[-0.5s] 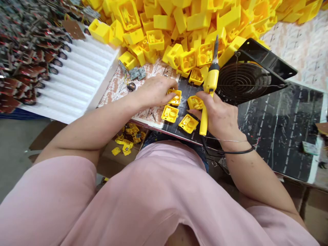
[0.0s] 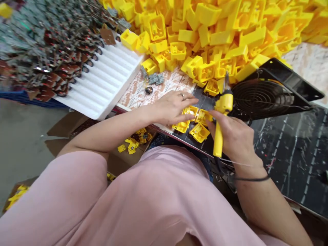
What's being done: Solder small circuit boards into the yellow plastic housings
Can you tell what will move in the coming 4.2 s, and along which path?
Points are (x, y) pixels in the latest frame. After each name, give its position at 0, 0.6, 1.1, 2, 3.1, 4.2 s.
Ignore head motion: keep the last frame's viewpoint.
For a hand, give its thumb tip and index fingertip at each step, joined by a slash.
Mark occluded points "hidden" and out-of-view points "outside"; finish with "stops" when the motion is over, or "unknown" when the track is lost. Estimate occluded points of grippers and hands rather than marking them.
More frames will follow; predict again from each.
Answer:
yellow soldering gun: (223, 109) (237, 114) (224, 115) (239, 141) (226, 151) (224, 147)
small green and brown wired circuit board: hidden hidden (170, 58) (161, 117) (170, 122) hidden
left hand: (193, 117)/(195, 102) (161, 82)/(159, 80) (173, 57)/(167, 60) (169, 116)/(167, 109) (177, 121)/(174, 124) (176, 123)/(172, 125)
right hand: (206, 121)/(207, 111) (206, 133)/(218, 116) (195, 129)/(200, 121) (219, 156)/(254, 127) (220, 159)/(242, 145) (226, 156)/(229, 159)

